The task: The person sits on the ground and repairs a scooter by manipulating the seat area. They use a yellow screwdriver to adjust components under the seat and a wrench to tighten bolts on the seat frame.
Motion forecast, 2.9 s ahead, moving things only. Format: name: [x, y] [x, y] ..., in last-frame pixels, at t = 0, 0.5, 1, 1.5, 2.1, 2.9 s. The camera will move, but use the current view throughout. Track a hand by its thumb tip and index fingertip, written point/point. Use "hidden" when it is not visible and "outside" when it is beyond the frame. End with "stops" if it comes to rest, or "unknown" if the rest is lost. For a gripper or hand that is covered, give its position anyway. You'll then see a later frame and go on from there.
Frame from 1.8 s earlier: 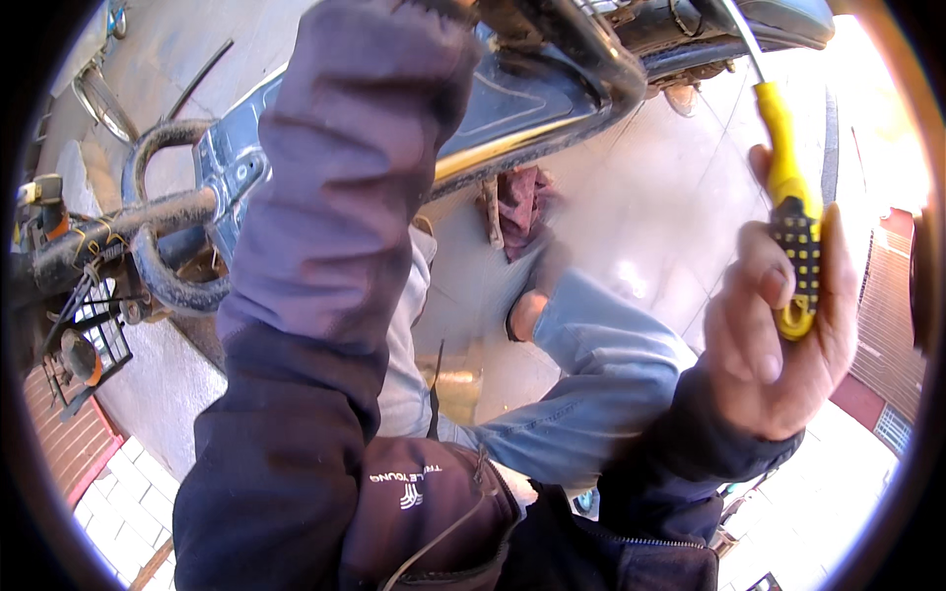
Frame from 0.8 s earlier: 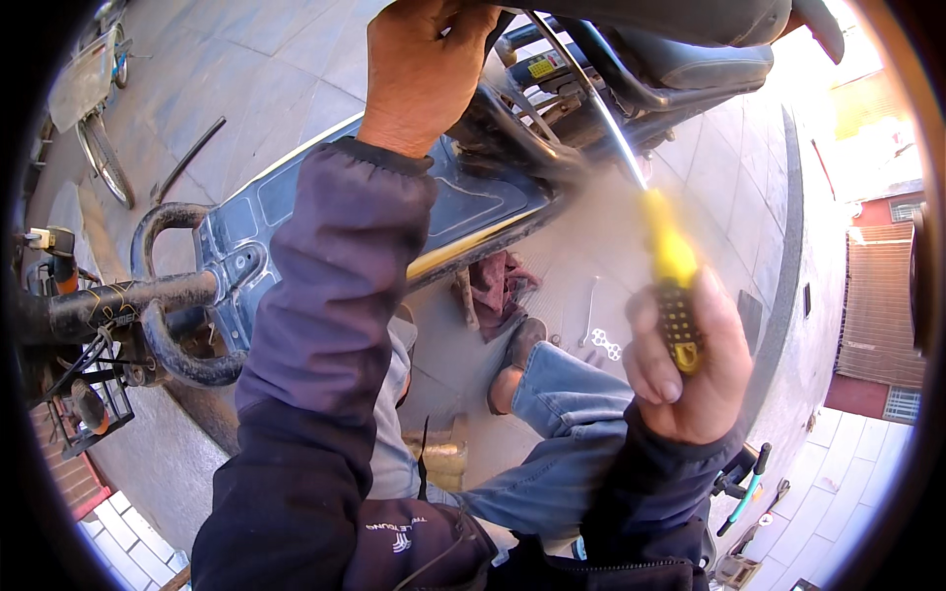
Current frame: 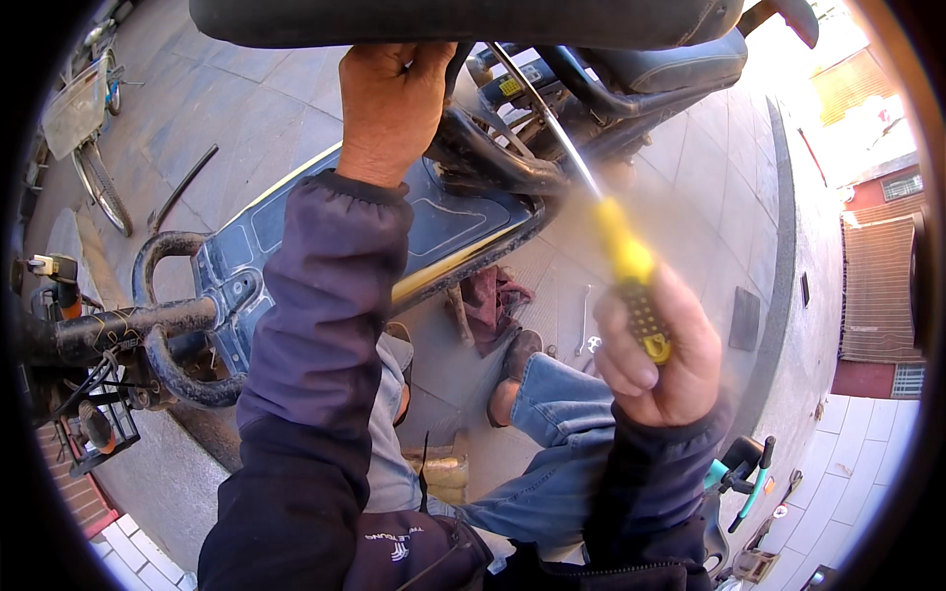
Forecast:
yellow-handled screwdriver: [608, 214] [595, 220] [586, 222] [592, 252] [618, 285] [477, 307]
left hand: [449, 39]/[444, 24] [446, 34]/[434, 12] [456, 31]/[448, 14] [438, 43]/[434, 20] outside outside
right hand: [661, 275]/[619, 239] [596, 306]/[631, 239] [602, 305]/[614, 249] [618, 321]/[629, 272] [627, 321]/[632, 296] [512, 349]/[525, 311]

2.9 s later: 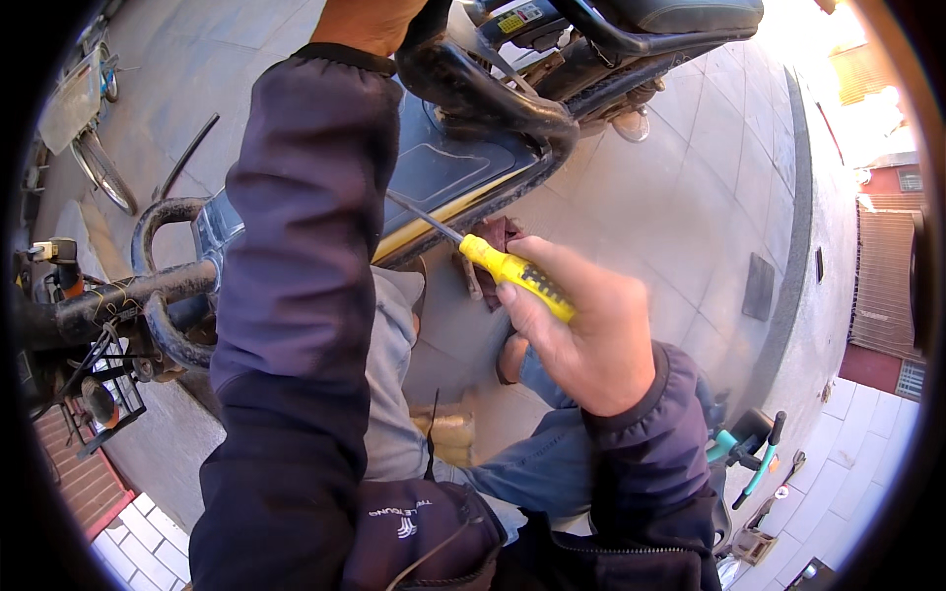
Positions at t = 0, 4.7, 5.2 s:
large dark ring wrench: hidden [557, 340] [616, 340]
right hand: [514, 295]/[529, 253] [546, 361]/[549, 359] [595, 352]/[597, 358]

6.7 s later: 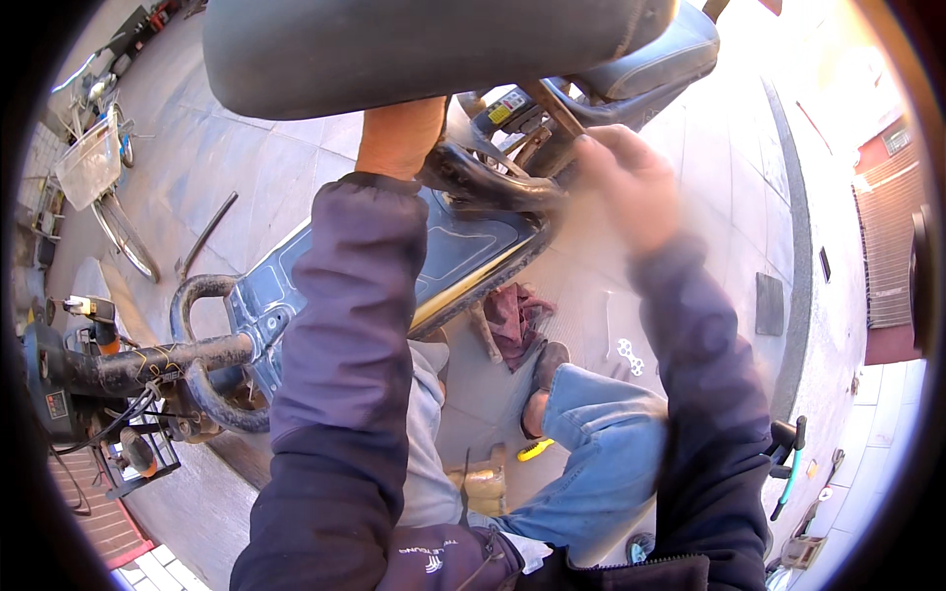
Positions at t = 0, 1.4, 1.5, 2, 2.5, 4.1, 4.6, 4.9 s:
large dark ring wrench: [563, 118] [576, 82] [575, 82] [505, 166] [575, 252] [609, 379] hidden hidden
left hand: [444, 71]/[442, 49] [448, 71]/[442, 47] [447, 70]/[441, 43] [430, 63]/[419, 33] [416, 38]/[413, 12] unknown
right hand: [581, 147]/[577, 141] [577, 90]/[577, 80] [574, 94]/[575, 87] [514, 197]/[515, 207] [579, 237]/[571, 242] [591, 384]/[595, 385] [595, 339]/[600, 338] [602, 336]/[596, 336]

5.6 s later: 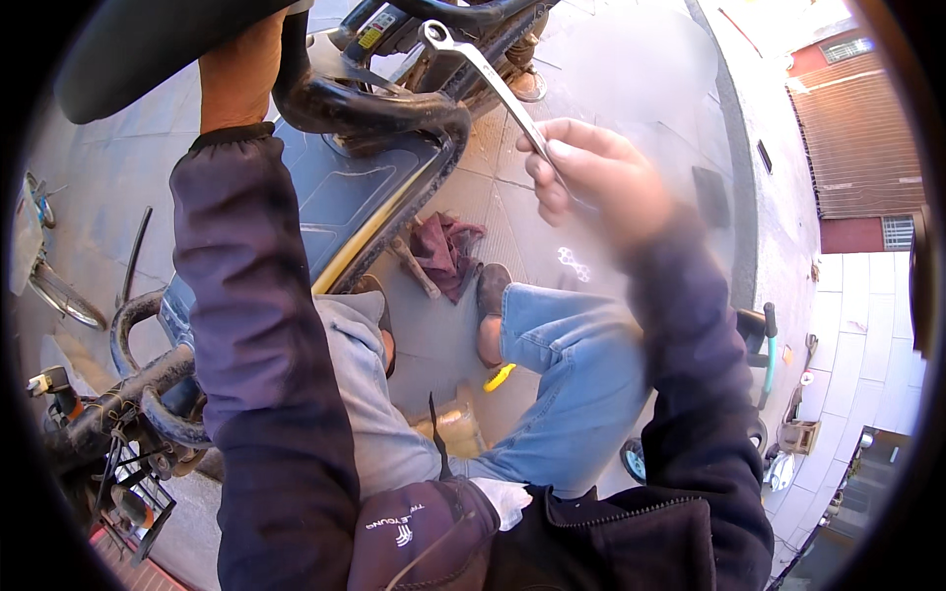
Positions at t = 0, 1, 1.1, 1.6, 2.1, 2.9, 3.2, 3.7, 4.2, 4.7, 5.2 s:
shiny silver ring wrench: [516, 109] [395, 52] [399, 42] [440, 23] [435, 3] outside outside [327, 54] outside outside outside
left hand: outside [307, 12]/outside [315, 12]/outside [299, 27]/[294, 11] [304, 34]/[306, 6] [319, 17]/outside [316, 15]/outside [323, 14]/outside [319, 1]/outside outside outside
right hand: [559, 142]/[523, 144] [436, 72]/[426, 77] [441, 61]/[432, 66] [463, 28]/[453, 30] [461, 16]/[451, 11] outside [427, 9]/[432, 27] [363, 60]/[344, 124] outside/[462, 3] outside outside

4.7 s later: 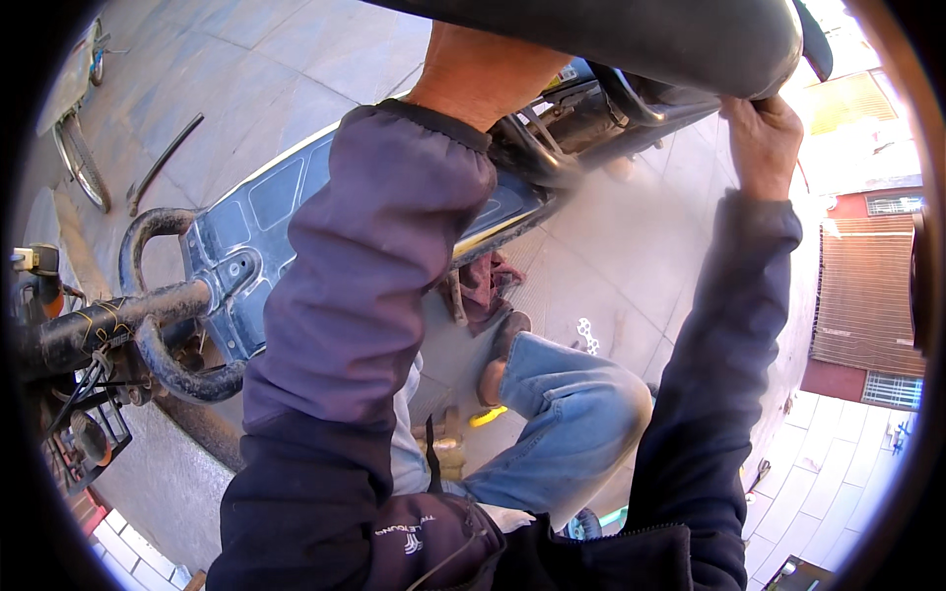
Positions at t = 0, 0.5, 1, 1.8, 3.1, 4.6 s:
shiny silver ring wrench: [667, 91] [678, 92] [697, 100] [675, 175] [673, 213] [614, 217]
left hand: [566, 28]/outside [602, 28]/outside [591, 23]/outside [596, 11]/outside [576, 39]/[582, 6] [624, 190]/[597, 203]
right hand: [715, 75]/[722, 67] [682, 96]/[681, 99] [703, 107]/[685, 111] [681, 206]/[645, 252] [659, 228]/[639, 218] [669, 229]/[671, 214]

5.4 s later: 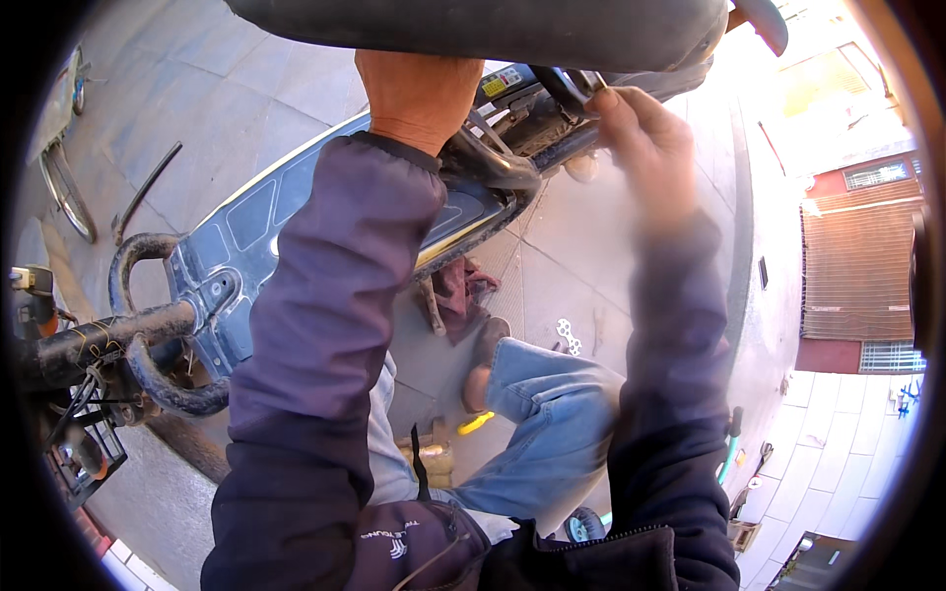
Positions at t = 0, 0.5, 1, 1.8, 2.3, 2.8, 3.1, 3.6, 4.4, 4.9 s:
shiny silver ring wrench: [600, 86] [608, 77] [599, 77] hidden hidden hidden hidden hidden hidden [526, 69]
left hand: [473, 26]/outside [514, 31]/outside [506, 38]/[503, 5] [489, 50]/[494, 14] [490, 48]/[495, 12] [491, 44]/[494, 5] [499, 42]/[501, 3] [484, 41]/[489, 2] [500, 42]/[505, 2] [495, 40]/[500, 4]
right hand: [605, 94]/[590, 103] [610, 81]/[592, 90] [607, 64]/[589, 77] [597, 68]/[584, 80] [610, 45]/[603, 59] [609, 58]/[605, 67] [623, 54]/[624, 70] [597, 56]/[591, 79] [550, 62]/[537, 93] [521, 75]/[488, 125]

